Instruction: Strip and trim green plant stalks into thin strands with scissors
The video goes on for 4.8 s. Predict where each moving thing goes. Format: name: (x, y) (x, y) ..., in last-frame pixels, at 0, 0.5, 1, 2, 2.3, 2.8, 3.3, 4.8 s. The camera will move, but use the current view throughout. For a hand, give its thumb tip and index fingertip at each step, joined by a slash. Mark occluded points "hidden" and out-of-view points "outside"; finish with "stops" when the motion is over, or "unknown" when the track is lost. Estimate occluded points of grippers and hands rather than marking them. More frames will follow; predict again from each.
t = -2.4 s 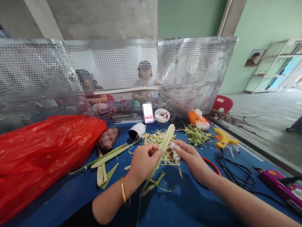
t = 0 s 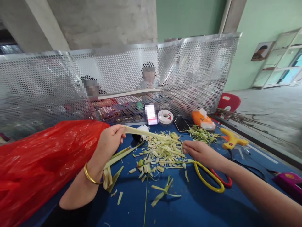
long pale green husk leaf: (149, 134) (135, 125) (142, 121) (180, 147) (180, 147) (153, 141) (147, 133) (124, 152)
crumpled white tissue: (183, 148) (197, 134) (183, 138) (168, 146) stops
thin pale husk strip: hidden hidden hidden hidden hidden (209, 176) (260, 133) (177, 154)
left hand: (126, 129)/(128, 132) (119, 127)/(119, 131) (129, 131)/(129, 132) (165, 154)/(167, 164) (168, 157)/(170, 162) (147, 141)/(146, 146) (143, 139)/(145, 144) (116, 153)/(117, 154)
right hand: (184, 146)/(188, 155) (197, 133)/(195, 136) (183, 140)/(180, 133) (170, 155)/(171, 160) (168, 157)/(172, 165) (234, 207)/(228, 209) (251, 127)/(244, 150) (179, 156)/(180, 158)

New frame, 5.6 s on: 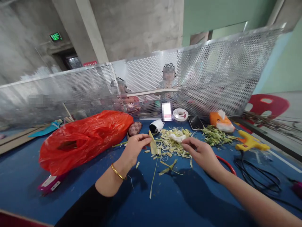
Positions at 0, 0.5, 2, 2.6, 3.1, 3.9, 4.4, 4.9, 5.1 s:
short pointed husk piece: (153, 144) (169, 157) (166, 158) (167, 159) (168, 160) (168, 165) stops
left hand: (152, 139)/(153, 139) (175, 161)/(172, 161) (171, 157)/(172, 165) (172, 158)/(171, 168) (172, 159)/(173, 166) (169, 157)/(173, 162) (167, 153)/(172, 159) (169, 156)/(174, 162) (173, 160)/(173, 164)
right hand: (183, 144)/(182, 147) (169, 164)/(171, 160) (175, 163)/(171, 164) (177, 165)/(171, 163) (177, 164)/(171, 164) (176, 165)/(171, 169) (175, 161)/(174, 167) (170, 167)/(176, 176) (171, 167)/(176, 175)

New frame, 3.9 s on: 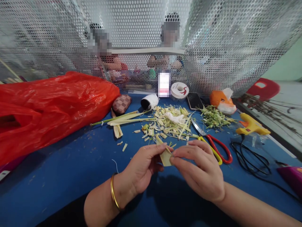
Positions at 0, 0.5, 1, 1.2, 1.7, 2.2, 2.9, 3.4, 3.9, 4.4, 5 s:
short pointed husk piece: (165, 154) (165, 153) (165, 155) (165, 154) (165, 153) (164, 152) (162, 146) (165, 143) (166, 146) stops
left hand: (168, 145)/(172, 150) (166, 141)/(170, 147) (168, 144)/(172, 149) (172, 149)/(171, 153) (171, 145)/(172, 151) (173, 147)/(171, 155) (169, 144)/(169, 147) (172, 149)/(172, 147) stops
right hand: (178, 156)/(171, 163) (177, 152)/(174, 159) (168, 158)/(174, 168) (168, 157)/(174, 167) (169, 153)/(172, 165) (171, 153)/(176, 169) (173, 158)/(172, 160) (175, 154)/(176, 160) (181, 157)/(174, 161) (176, 166)/(171, 166) (176, 164)/(169, 164)

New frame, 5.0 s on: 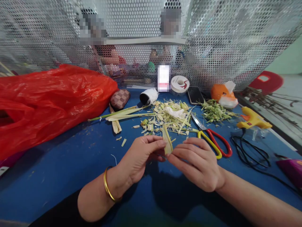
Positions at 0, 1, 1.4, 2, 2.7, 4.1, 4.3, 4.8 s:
short pointed husk piece: (167, 141) (171, 135) (170, 135) (168, 138) (168, 135) (167, 138) (165, 137) (165, 136)
right hand: (175, 159)/(168, 159) (174, 145)/(179, 137) (173, 146)/(178, 137) (177, 150)/(171, 155) (175, 144)/(174, 149) (176, 143)/(179, 147) (175, 145)/(171, 148) (176, 145)/(169, 149)

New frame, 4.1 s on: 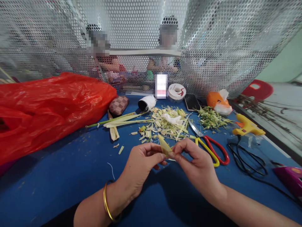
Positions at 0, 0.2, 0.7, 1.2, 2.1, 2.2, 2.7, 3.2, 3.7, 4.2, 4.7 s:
right hand: (173, 151)/(176, 156) (173, 153)/(169, 156) (173, 153)/(167, 157) (174, 153)/(168, 158) (174, 151)/(172, 155) (172, 150)/(173, 152) (172, 150)/(170, 151) (171, 151)/(169, 153) (174, 151)/(169, 155) (173, 151)/(172, 155) (171, 153)/(168, 154)

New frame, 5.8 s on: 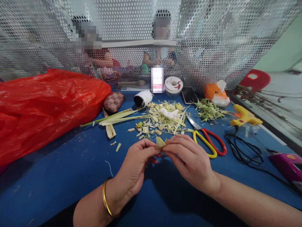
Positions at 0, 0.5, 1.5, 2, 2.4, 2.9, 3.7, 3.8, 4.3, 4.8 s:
short pointed husk piece: (160, 143) (164, 142) (163, 143) (167, 144) (163, 143) (162, 145) (166, 147) (166, 148) (162, 146) (165, 146)
left hand: (161, 148)/(157, 150) (165, 148)/(158, 143) (164, 149)/(162, 145) (164, 152)/(165, 145) (164, 146)/(163, 143) (163, 145)/(164, 148) (165, 151)/(166, 151) (165, 151)/(165, 151) (164, 147)/(163, 148) (162, 149)/(164, 151)
right hand: (168, 151)/(162, 152) (170, 149)/(168, 152) (167, 148)/(166, 153) (170, 147)/(174, 148) (168, 147)/(165, 152) (168, 146)/(166, 152) (172, 146)/(173, 143) (170, 145)/(173, 144) (170, 146)/(164, 153) (169, 149)/(169, 152)

